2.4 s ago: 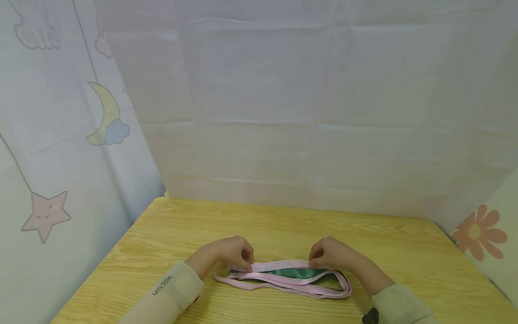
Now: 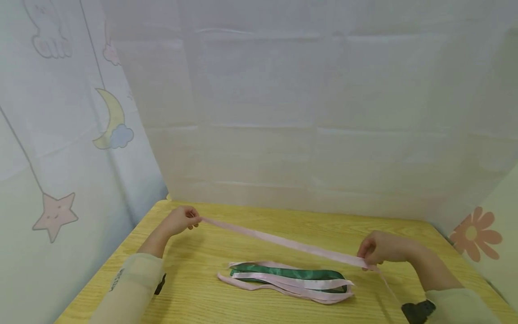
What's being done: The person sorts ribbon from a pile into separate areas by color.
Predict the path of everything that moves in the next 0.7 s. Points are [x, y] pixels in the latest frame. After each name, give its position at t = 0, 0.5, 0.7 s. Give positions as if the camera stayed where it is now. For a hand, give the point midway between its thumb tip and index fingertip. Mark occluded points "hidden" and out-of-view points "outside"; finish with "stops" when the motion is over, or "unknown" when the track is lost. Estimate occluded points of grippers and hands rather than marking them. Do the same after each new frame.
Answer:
pink satin ribbon: [304, 248] [292, 239] [288, 237]
right hand: [368, 263] [382, 258] [386, 254]

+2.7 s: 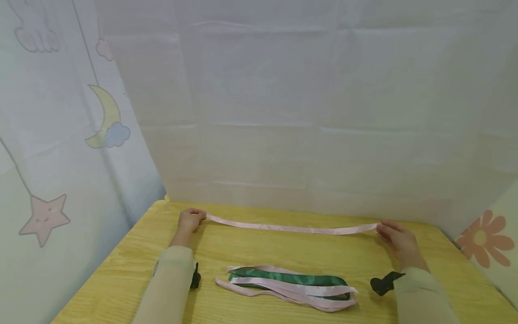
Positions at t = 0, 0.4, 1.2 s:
right hand: [387, 226] [381, 231] [382, 235]

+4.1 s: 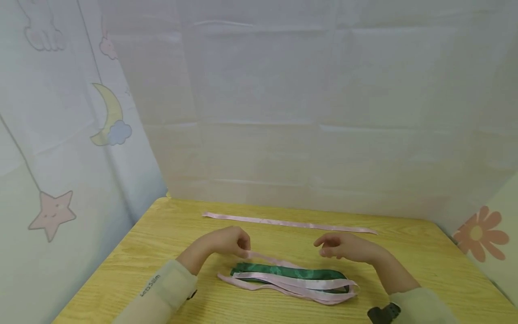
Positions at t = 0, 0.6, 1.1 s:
pink satin ribbon: [340, 301] [341, 301] [353, 297]
left hand: [252, 258] [280, 245] [271, 225]
right hand: [324, 250] [293, 254] [317, 254]

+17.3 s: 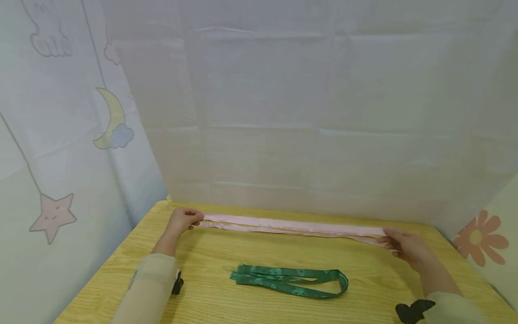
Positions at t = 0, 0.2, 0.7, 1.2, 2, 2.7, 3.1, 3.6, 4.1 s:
pink satin ribbon: [290, 224] [289, 226] [289, 226] [287, 231] [285, 238] stops
left hand: [207, 216] [204, 217] [202, 218] [202, 223] [203, 230] [203, 230] [203, 230] [203, 230] [221, 209]
right hand: [387, 233] [385, 234] [389, 232] [384, 237] [382, 243] [383, 242] [383, 242] [384, 241] [377, 221]

